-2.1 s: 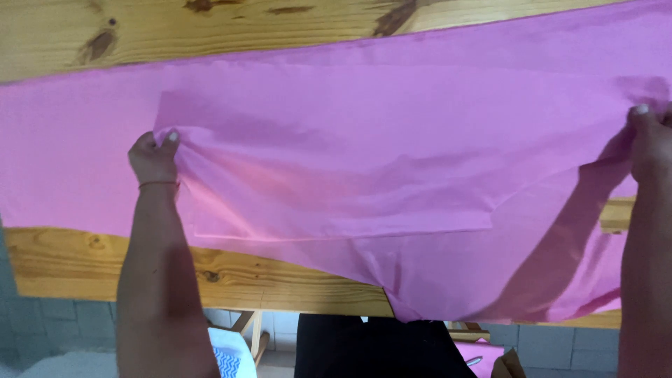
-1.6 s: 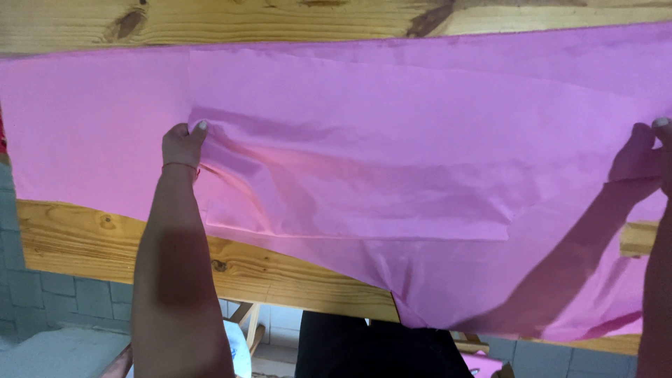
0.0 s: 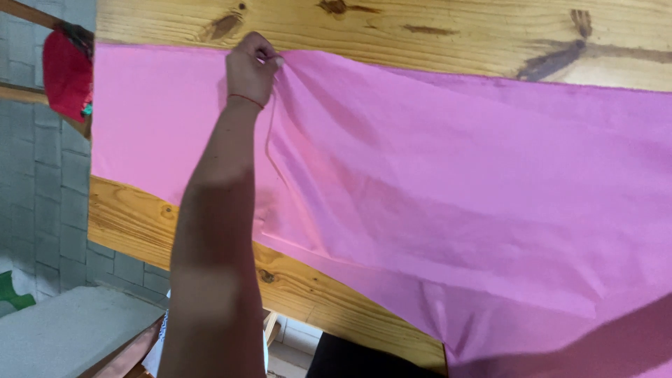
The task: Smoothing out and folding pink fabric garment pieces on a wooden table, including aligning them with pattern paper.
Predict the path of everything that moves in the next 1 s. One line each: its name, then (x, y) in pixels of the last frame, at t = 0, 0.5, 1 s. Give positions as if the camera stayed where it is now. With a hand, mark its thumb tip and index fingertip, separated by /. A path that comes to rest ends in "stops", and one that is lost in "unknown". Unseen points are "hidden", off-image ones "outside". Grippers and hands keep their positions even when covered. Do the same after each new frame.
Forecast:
cut pink fabric garment piece: (472, 184) (466, 187) (450, 200)
left hand: (280, 59)/(274, 56) (271, 103)/(269, 97) (254, 111)/(268, 95)

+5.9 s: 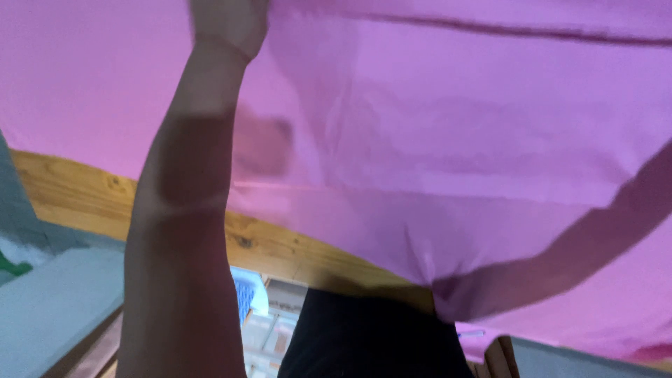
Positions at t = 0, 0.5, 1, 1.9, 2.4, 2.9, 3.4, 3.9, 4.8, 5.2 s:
cut pink fabric garment piece: hidden hidden (469, 80) (419, 87) (419, 83) (402, 105) (401, 102) (403, 99) (448, 96) (430, 98)

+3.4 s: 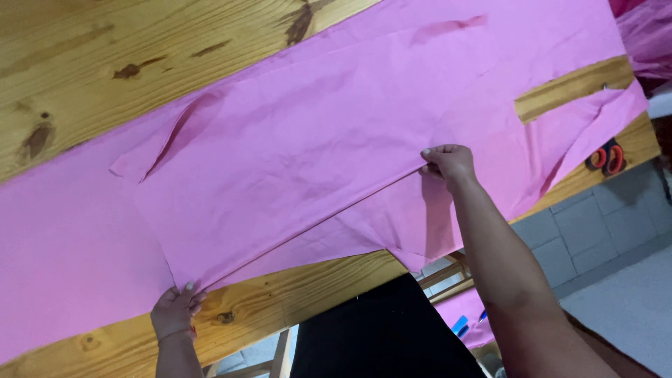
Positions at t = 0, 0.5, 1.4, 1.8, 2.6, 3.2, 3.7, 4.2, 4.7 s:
cut pink fabric garment piece: (304, 147) (305, 144) (328, 125) (321, 134) (360, 119) (356, 122) (363, 113) (407, 189) outside
left hand: (194, 279)/(190, 287) (192, 282)/(190, 288) (203, 272)/(197, 273) (196, 250)/(188, 249) (449, 157)/(441, 144) (313, 193)/(299, 193) (338, 163)/(333, 158) (462, 214)/(456, 194) (419, 330)/(430, 300)
right hand: (422, 151)/(427, 154) (421, 149)/(424, 152) (429, 150)/(431, 148) (419, 152)/(426, 151) (423, 156)/(423, 158) (419, 146)/(426, 147) (412, 138)/(412, 135) (461, 217)/(468, 205) outside

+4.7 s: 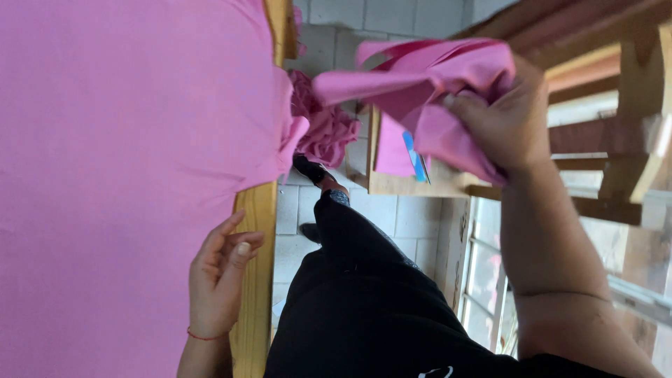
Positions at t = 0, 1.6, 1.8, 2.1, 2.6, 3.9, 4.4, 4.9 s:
left hand: (245, 245)/(240, 214) (247, 261)/(228, 241) (249, 282)/(228, 269) (257, 302)/(235, 297) (330, 351)/(328, 353) outside outside outside

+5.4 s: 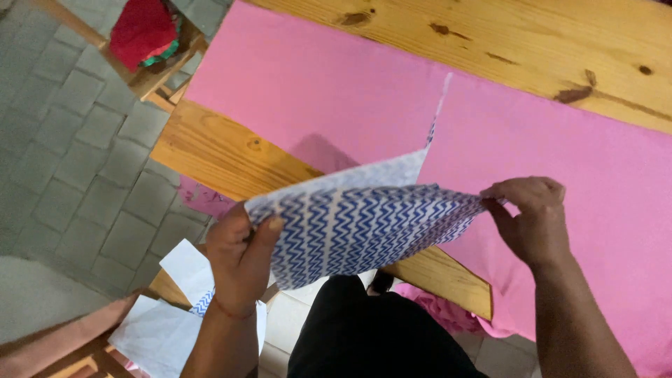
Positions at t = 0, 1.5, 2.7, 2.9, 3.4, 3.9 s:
blue and white chevron pattern paper: (362, 220) (512, 162) (513, 200) (470, 165) (436, 135) (434, 156)
left hand: (277, 216)/(282, 206) (472, 222)/(470, 168) (443, 168)/(449, 167) (365, 116)/(361, 112) (324, 142)/(320, 144) (331, 161)/(327, 161)
right hand: (482, 196)/(484, 194) (632, 218)/(589, 219) (613, 241)/(590, 235) outside/(645, 249) (603, 243)/(593, 236) (559, 250)/(565, 245)

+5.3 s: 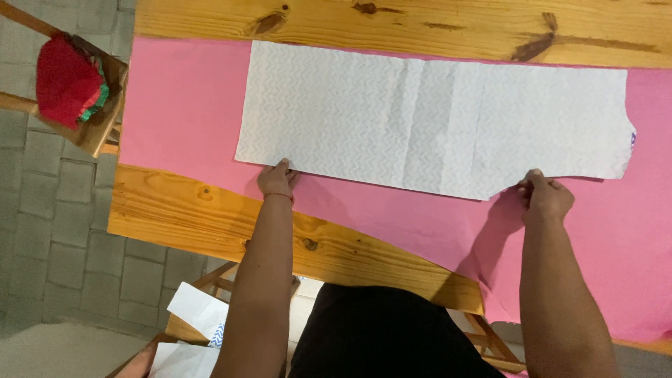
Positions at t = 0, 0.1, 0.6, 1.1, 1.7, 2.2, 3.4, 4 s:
blue and white chevron pattern paper: (425, 124) (425, 124) (426, 122) (426, 122) (428, 120) (428, 126) (306, 99) (306, 99)
left hand: (285, 157)/(286, 164) (285, 156)/(286, 163) (284, 156)/(286, 164) (281, 156)/(282, 164) (278, 156)/(280, 163) (278, 159)/(281, 164) (235, 153)/(208, 123) (158, 141)/(125, 117)
right hand: (531, 175)/(531, 179) (531, 175)/(530, 180) (532, 172)/(531, 178) (535, 173)/(530, 179) (531, 172)/(527, 176) (532, 174)/(528, 177) (286, 171)/(307, 135) (279, 169)/(301, 138)

